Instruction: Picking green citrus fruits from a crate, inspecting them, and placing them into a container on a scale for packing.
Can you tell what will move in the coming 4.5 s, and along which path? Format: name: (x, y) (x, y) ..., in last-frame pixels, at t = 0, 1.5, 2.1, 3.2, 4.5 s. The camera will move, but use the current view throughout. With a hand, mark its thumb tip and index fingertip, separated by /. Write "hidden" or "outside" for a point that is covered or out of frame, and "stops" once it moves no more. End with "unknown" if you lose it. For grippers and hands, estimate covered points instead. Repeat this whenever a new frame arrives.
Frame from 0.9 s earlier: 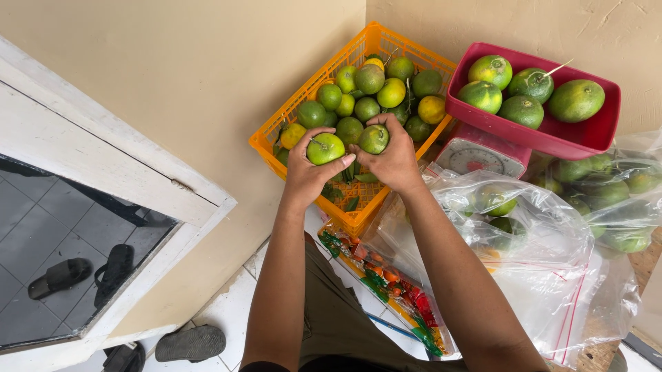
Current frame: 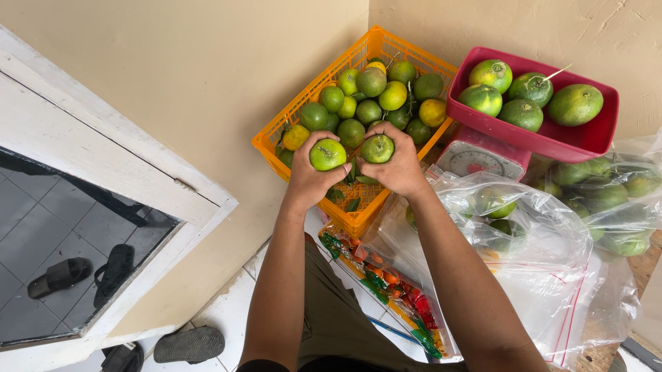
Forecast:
light green citrus fruit: (328, 155) (334, 152) (321, 137) (330, 146) (335, 144)
left hand: (350, 167)/(337, 140) (357, 164)/(340, 134) (338, 142)/(319, 122) (322, 135)/(329, 122) (348, 150)/(337, 123)
right hand: (360, 159)/(366, 138) (358, 160)/(365, 134) (369, 134)/(374, 124) (380, 131)/(374, 127) (383, 118)/(374, 118)

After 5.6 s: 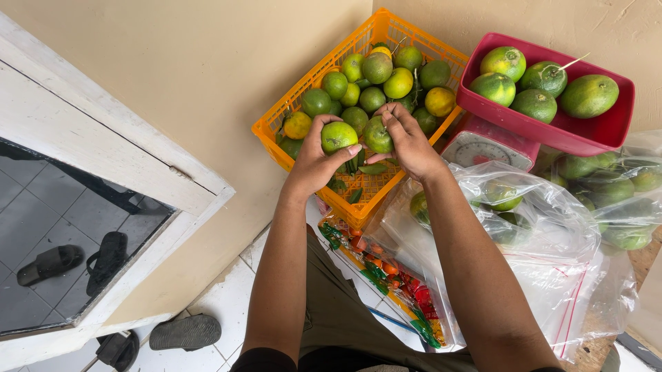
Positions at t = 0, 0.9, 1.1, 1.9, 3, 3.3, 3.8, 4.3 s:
light green citrus fruit: (339, 138) (340, 135) (341, 135) (338, 135) (361, 159) (362, 171) (354, 191) (355, 187)
darker green citrus fruit: (379, 134) (376, 136) (376, 137) (379, 137) (405, 145) (408, 151) (412, 158) (495, 145)
left hand: (359, 148)/(342, 123) (358, 145)/(347, 112) (355, 143)/(346, 110) (359, 143)/(339, 114) (373, 175)/(352, 150) (373, 185)/(355, 161) (367, 181)/(353, 157) (371, 153)/(356, 148)
right hand: (387, 114)/(373, 118) (382, 113)/(368, 120) (384, 113)/(368, 119) (384, 110)/(373, 118) (384, 154)/(417, 128) (391, 157)/(409, 134) (385, 170)/(413, 140) (464, 151)/(508, 122)

